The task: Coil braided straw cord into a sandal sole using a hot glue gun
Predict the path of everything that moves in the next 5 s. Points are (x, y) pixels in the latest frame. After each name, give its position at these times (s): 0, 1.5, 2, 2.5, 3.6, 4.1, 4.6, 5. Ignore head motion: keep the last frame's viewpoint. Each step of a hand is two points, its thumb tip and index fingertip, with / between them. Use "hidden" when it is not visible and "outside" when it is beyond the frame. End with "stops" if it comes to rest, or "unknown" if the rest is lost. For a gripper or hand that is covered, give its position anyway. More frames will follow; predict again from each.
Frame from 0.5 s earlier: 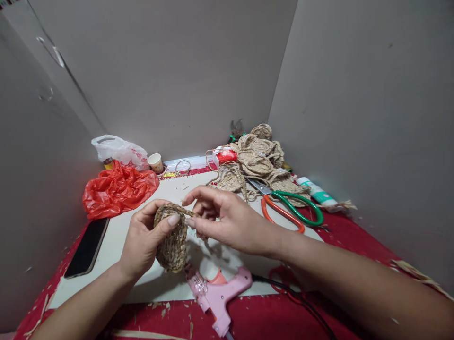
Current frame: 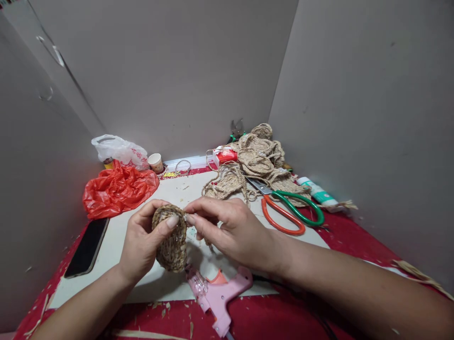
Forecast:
coiled straw sandal sole: (170, 238) (162, 215) (158, 213) (146, 259) hidden outside (121, 283) (159, 276)
pink hot glue gun: (216, 294) (216, 294) (205, 300) (344, 307) (179, 224) (211, 198) (254, 164) (216, 257)
braided straw cord: (192, 219) (193, 211) (193, 211) (193, 211) (119, 222) (156, 231) (208, 243) (243, 252)
left hand: (176, 218)/(171, 211) (160, 194)/(158, 191) (147, 190)/(151, 187) (144, 231)/(146, 228) unknown
right hand: (190, 219)/(183, 221) (208, 242)/(195, 222) (233, 307)/(214, 299) (266, 311)/(251, 275) (158, 235)/(158, 223) unknown

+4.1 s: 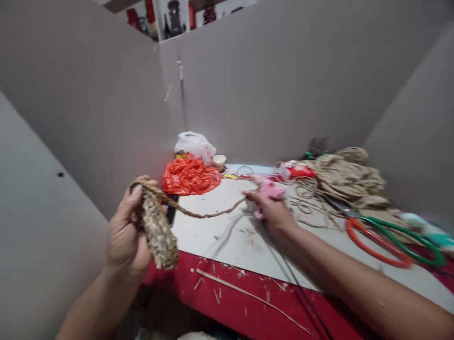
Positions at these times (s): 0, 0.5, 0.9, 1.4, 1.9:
coiled straw sandal sole: (158, 229) (216, 232) (238, 242) (250, 254) (253, 257)
pink hot glue gun: (327, 185) (386, 164) (331, 232) (323, 253) (317, 258)
braided straw cord: (230, 210) (287, 231) (351, 238) stops
left hand: (145, 184)/(144, 179) (215, 212)/(218, 209) (240, 222)/(245, 221) (253, 230)/(256, 227) (260, 232)/(250, 224)

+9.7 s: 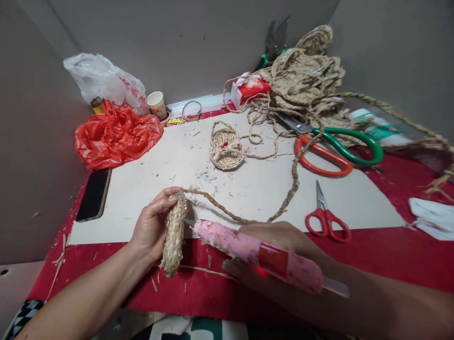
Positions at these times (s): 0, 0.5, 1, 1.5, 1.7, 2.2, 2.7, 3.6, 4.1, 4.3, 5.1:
coiled straw sandal sole: (175, 234) (174, 233) (159, 224) (149, 235) (156, 246) (166, 239) (172, 233) (173, 227) (174, 224) (173, 222) (173, 205)
pink hot glue gun: (257, 254) (255, 259) (235, 261) (219, 262) (224, 274) stops
braided straw cord: (245, 220) (245, 220) (245, 220) (245, 220) (245, 220) (196, 208) (197, 210) (196, 226) (197, 226) (200, 232) (203, 216)
left hand: (177, 202)/(179, 191) (177, 202)/(179, 191) (157, 190)/(156, 180) (145, 201)/(139, 187) (157, 215)/(152, 200) (170, 213)/(165, 201) (173, 205)/(166, 191) (162, 195)/(154, 182) (164, 193)/(157, 180) (162, 191)/(156, 178) (180, 189)/(196, 178)
right hand: (232, 265)/(258, 279) (231, 272)/(268, 283) unknown

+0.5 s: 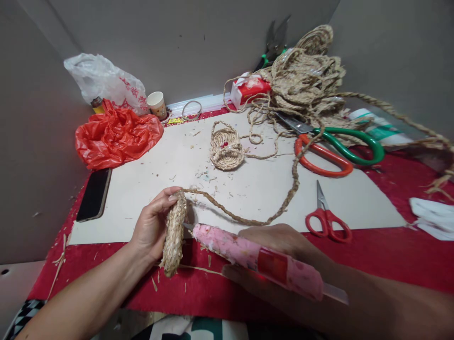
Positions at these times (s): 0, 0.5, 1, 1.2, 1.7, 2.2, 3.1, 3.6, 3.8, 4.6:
coiled straw sandal sole: (175, 233) (159, 223) (149, 235) (156, 246) (166, 238) (172, 232) (173, 226) (174, 223) (173, 222) (173, 205)
pink hot glue gun: (255, 259) (235, 260) (219, 262) (224, 273) stops
braided straw cord: (246, 222) (246, 222) (246, 222) (246, 222) (196, 208) (197, 210) (196, 226) (197, 226) (200, 231) (203, 216)
left hand: (177, 202)/(179, 191) (157, 190)/(157, 180) (145, 201)/(139, 187) (157, 214)/(152, 200) (170, 212)/(166, 201) (173, 205)/(166, 191) (163, 195)/(154, 182) (164, 193)/(157, 180) (162, 191)/(156, 178) (180, 189)/(196, 178)

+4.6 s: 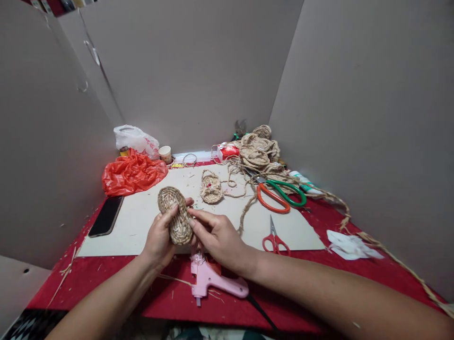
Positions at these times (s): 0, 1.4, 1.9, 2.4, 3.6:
coiled straw sandal sole: (175, 215) (179, 224) (167, 212) (172, 213) (173, 202)
braided straw cord: (193, 225) (206, 250) (191, 233) (194, 229) (219, 227)
left hand: (181, 205)/(191, 201) (186, 215)/(194, 224) (169, 204)/(178, 209) (181, 209)/(186, 207) (181, 205)/(178, 206)
right hand: (189, 223)/(180, 212) (190, 212)/(195, 222) (182, 231)/(187, 230) (188, 229)/(191, 233) (216, 283)/(213, 261)

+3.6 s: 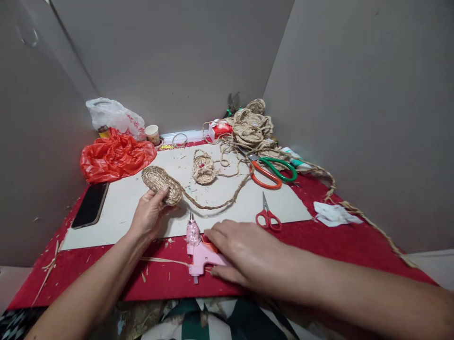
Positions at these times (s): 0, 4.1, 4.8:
coiled straw sandal sole: (162, 186) (178, 190) (180, 192)
pink hot glue gun: (200, 252) hidden (221, 201)
left hand: (173, 188)/(169, 190) (180, 194)/(182, 192) (183, 196)/(186, 196)

